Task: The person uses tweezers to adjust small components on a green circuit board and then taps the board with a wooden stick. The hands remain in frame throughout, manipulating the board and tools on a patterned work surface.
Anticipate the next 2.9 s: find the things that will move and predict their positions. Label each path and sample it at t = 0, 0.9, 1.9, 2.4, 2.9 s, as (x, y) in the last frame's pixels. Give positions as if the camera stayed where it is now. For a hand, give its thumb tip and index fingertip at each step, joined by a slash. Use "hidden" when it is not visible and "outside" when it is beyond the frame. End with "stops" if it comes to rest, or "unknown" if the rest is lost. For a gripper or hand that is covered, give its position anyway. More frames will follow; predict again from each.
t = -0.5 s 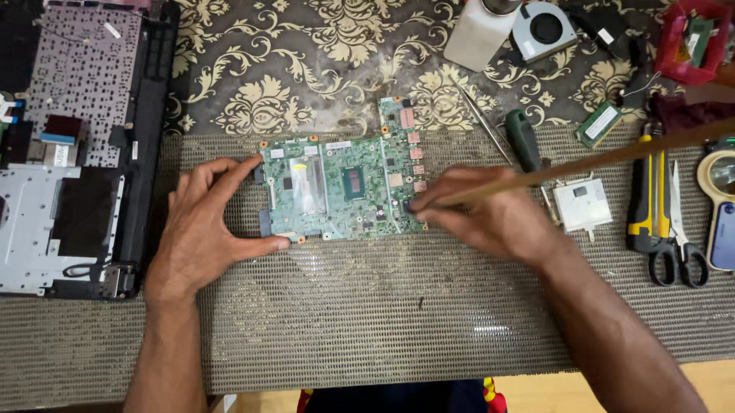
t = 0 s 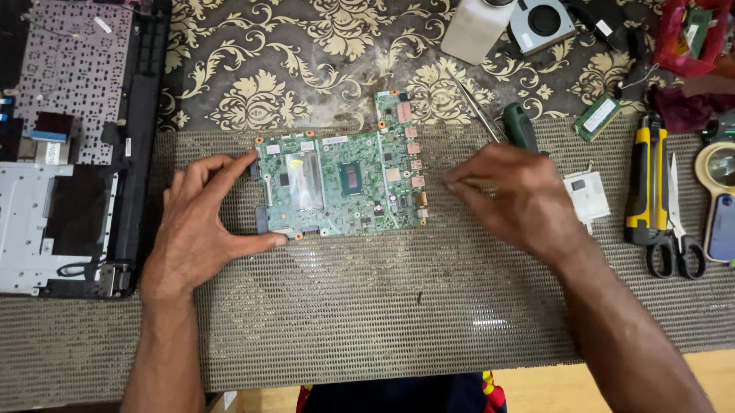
long wooden-handled brush: (488, 182) (570, 206) (568, 156) (524, 108) (552, 161)
right hand: (446, 189)/(443, 189) (421, 223)/(413, 220) (446, 193)/(435, 184) (439, 176)/(433, 174) (423, 174)/(412, 173)

